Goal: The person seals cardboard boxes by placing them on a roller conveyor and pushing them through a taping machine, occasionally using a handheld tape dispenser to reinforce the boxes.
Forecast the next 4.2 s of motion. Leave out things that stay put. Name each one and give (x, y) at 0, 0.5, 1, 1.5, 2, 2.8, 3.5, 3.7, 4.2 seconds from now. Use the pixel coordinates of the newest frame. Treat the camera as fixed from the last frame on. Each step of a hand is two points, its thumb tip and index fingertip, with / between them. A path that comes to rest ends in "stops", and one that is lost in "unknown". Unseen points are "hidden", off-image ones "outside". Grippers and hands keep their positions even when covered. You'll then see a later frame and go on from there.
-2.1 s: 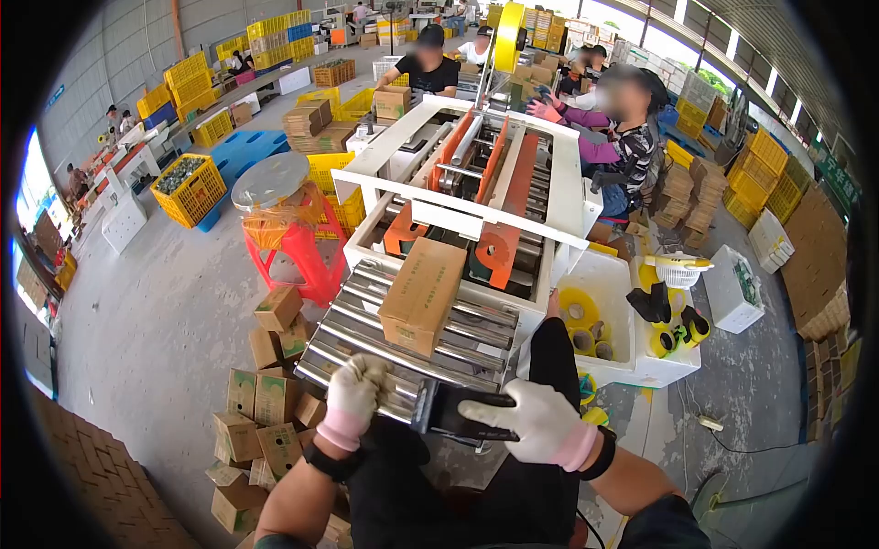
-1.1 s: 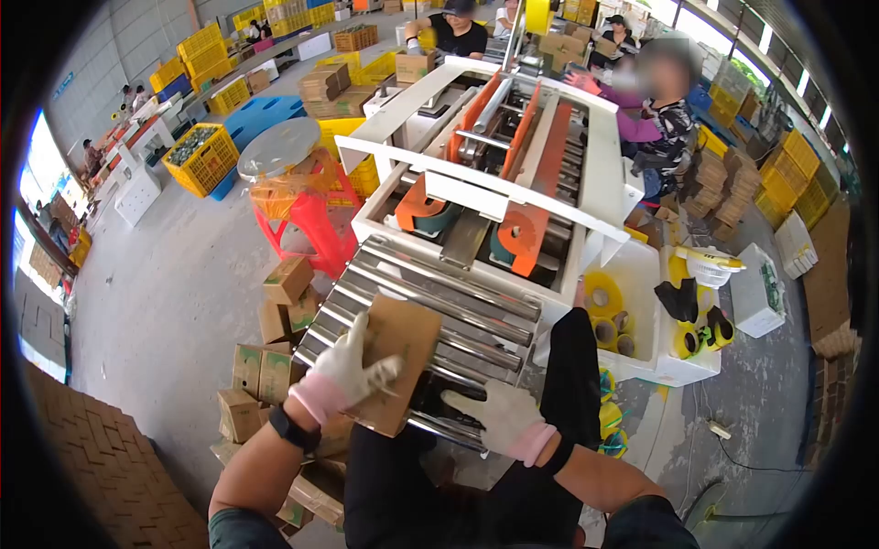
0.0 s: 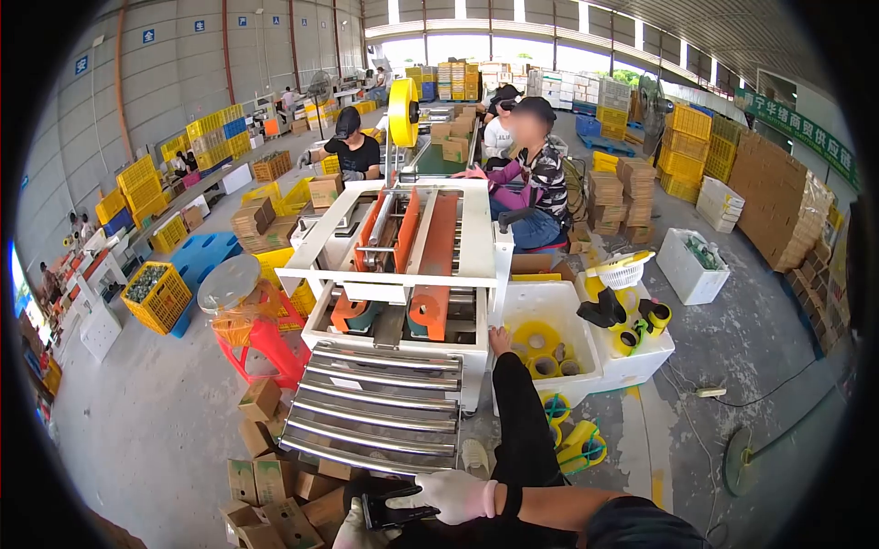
handheld tape dispenser: (389, 504) (412, 507) (473, 439) (454, 371) (417, 348) (404, 452) (505, 499) (502, 508) hidden
small brown cardboard box: hidden hidden hidden (345, 305) (345, 305) (329, 427) hidden hidden hidden
left hand: (359, 499)/(381, 495) (400, 511)/(401, 505) (294, 430)/(303, 430) (283, 341)/(294, 344) (346, 355)/(352, 353) (371, 450)/(324, 406) (230, 518)/(246, 518) (171, 535)/(213, 528) (766, 479)/(783, 435)
right hand: (439, 505)/(385, 504) (454, 504)/(405, 503) (512, 442)/(472, 437) (491, 382)/(457, 367) (444, 356)/(419, 343) (417, 453)/(385, 436) (519, 502)/(499, 470) (521, 515)/(506, 485) (497, 342)/(498, 346)

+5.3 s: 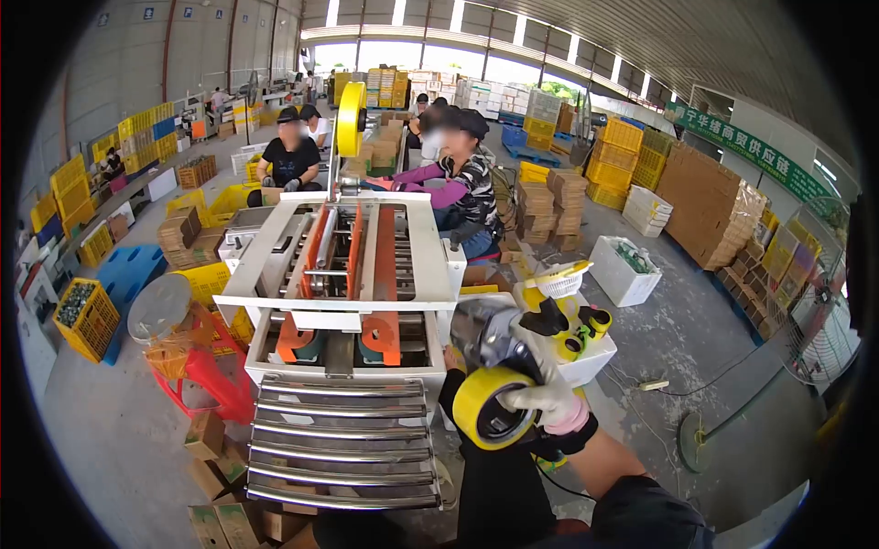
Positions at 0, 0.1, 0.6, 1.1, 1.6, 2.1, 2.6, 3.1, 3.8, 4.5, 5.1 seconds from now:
handheld tape dispenser: hidden (467, 431) (521, 525) (491, 533) (545, 467) (480, 400) (386, 391) (373, 438) (407, 463) (427, 489) (450, 455)
small brown cardboard box: hidden hidden hidden hidden (328, 383) (328, 383) (328, 383) (324, 427) (253, 521) outside outside

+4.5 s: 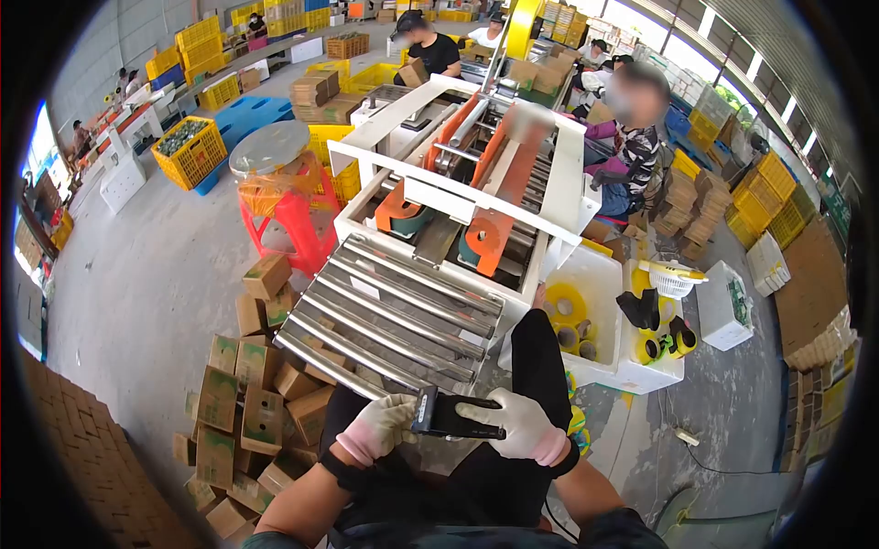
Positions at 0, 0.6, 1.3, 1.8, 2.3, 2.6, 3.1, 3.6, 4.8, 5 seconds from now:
handheld tape dispenser: (449, 414) (494, 391) (473, 399) (502, 301) (434, 325) (426, 341) (428, 341) (440, 374) (463, 417) (464, 421)
small brown cardboard box: hidden hidden (415, 245) (415, 245) (379, 288) (367, 315) (369, 309) (371, 320) (263, 352) (263, 352)
left hand: (414, 403)/(421, 405) (391, 360)/(428, 380) (437, 386)/(444, 388) (351, 223)/(354, 225) (343, 270)/(338, 265) (353, 317)/(354, 305) (368, 312)/(356, 317) (375, 324)/(347, 300) (433, 410)/(442, 414) (414, 399)/(419, 408)
right hand: (496, 434)/(456, 409) (520, 414)/(509, 386) (509, 417)/(483, 395) (534, 325)/(508, 300) (470, 344)/(438, 321) (463, 361)/(429, 339) (462, 362)/(430, 336) (464, 387)/(439, 350) (501, 435)/(468, 408) (505, 435)/(469, 416)

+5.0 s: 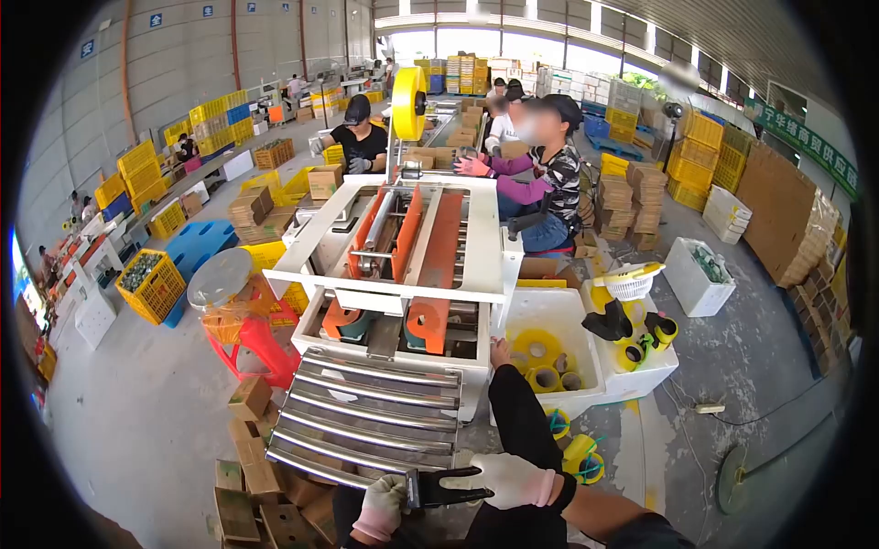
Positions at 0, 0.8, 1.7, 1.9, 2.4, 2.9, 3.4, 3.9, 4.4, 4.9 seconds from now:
handheld tape dispenser: (439, 489) (497, 466) (491, 460) (494, 461) (495, 462) (494, 463) (492, 462) (476, 400) (442, 367) (397, 423)
small brown cardboard box: hidden hidden hidden hidden hidden hidden hidden (342, 332) (342, 332) (336, 398)
left hand: (396, 480)/(402, 487) (312, 454)/(317, 458) (328, 442)/(332, 446) (328, 442)/(333, 447) (329, 441)/(332, 447) (329, 441)/(333, 446) (313, 437)/(317, 440) (288, 363)/(294, 365) (309, 345)/(313, 348) (339, 417)/(335, 403)
right hand: (485, 490)/(440, 483) (537, 470)/(500, 464) (534, 466)/(494, 459) (535, 466)/(495, 459) (534, 467)/(496, 461) (534, 466)/(494, 462) (535, 464)/(497, 460) (518, 410)/(484, 400) (474, 372)/(443, 362) (432, 428)/(395, 417)

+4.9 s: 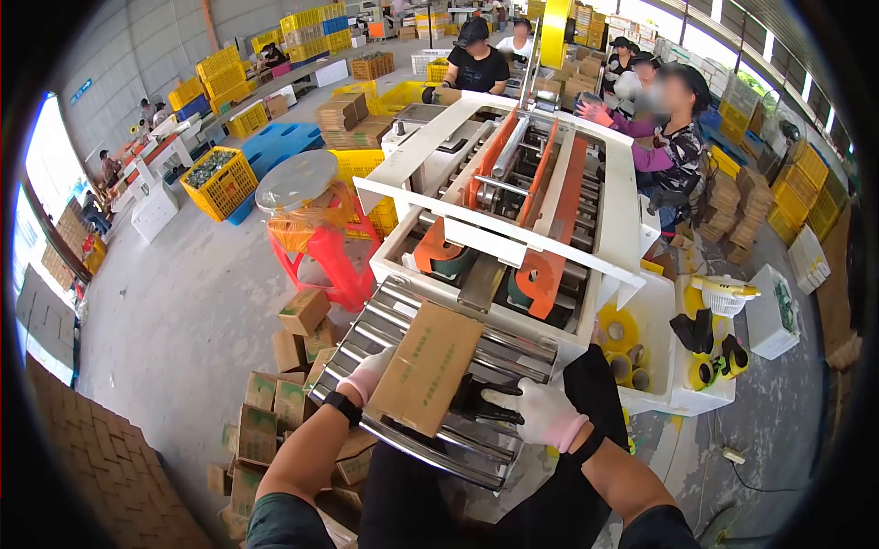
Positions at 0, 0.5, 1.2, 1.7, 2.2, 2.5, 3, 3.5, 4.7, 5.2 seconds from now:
handheld tape dispenser: (483, 402) (463, 450) (462, 471) (489, 489) (494, 497) (588, 491) (594, 374) (506, 351) (504, 464) (467, 507)
small brown cardboard box: (426, 368) (371, 435) (384, 448) (250, 476) (250, 476) hidden hidden hidden hidden hidden
small brown cardboard box: hidden hidden hidden hidden (518, 321) (518, 321) (518, 321) (448, 329) (374, 424) (307, 455)
left hand: (409, 371)/(407, 351) (438, 442)/(390, 366) (418, 447)/(385, 376) (383, 466)/(414, 478) (460, 481)/(465, 485) (371, 455)/(377, 463) (357, 264)/(362, 271) (417, 336)/(419, 332) (370, 437)/(324, 369) (409, 485)/(439, 482)
right hand: (522, 416)/(484, 395) (482, 459)/(457, 428) (482, 474)/(456, 440) (514, 505)/(493, 472) (534, 506)/(497, 492) (616, 499)/(584, 490) (618, 399)/(599, 375) (536, 369)/(501, 345) (529, 475)/(500, 442) (514, 512)/(468, 501)

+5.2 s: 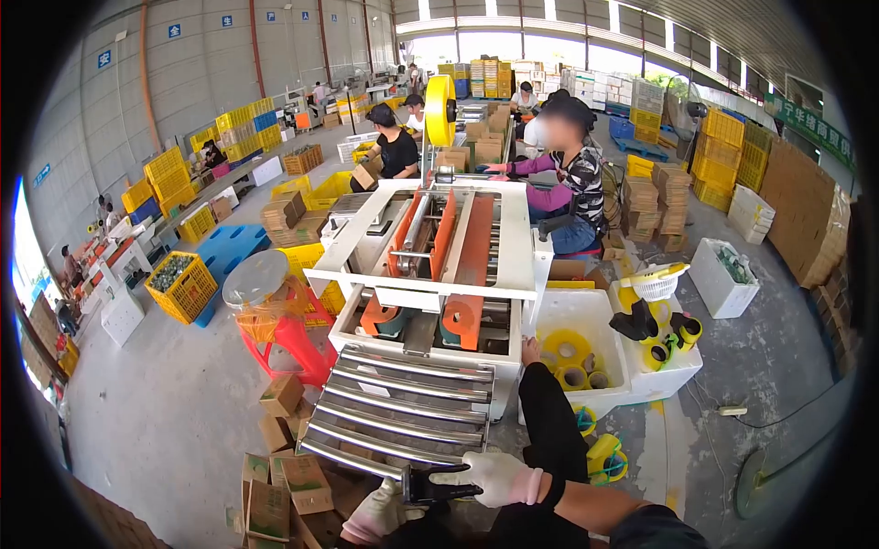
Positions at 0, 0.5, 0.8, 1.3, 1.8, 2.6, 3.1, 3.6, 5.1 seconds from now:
handheld tape dispenser: (434, 486) (441, 479) (505, 450) (505, 384) (460, 359) (426, 452) (451, 462) (452, 474) (509, 423)
small brown cardboard box: hidden hidden hidden (392, 318) (392, 318) (377, 436) (314, 477) (282, 502) hidden
left hand: (388, 482)/(416, 484) (411, 476)/(416, 481) (336, 449)/(339, 452) (333, 359)/(338, 361) (368, 349)/(371, 350) (404, 447)/(355, 398) (324, 472)/(273, 433) (409, 464)/(439, 471) (335, 394)/(341, 395)
right hand: (477, 487)/(430, 477) (490, 481)/(447, 476) (542, 451)/(508, 447) (539, 393)/(509, 381) (492, 366)/(462, 353) (460, 459)/(421, 442) (479, 471)/(450, 448) (484, 481)/(452, 464) (542, 430)/(509, 420)

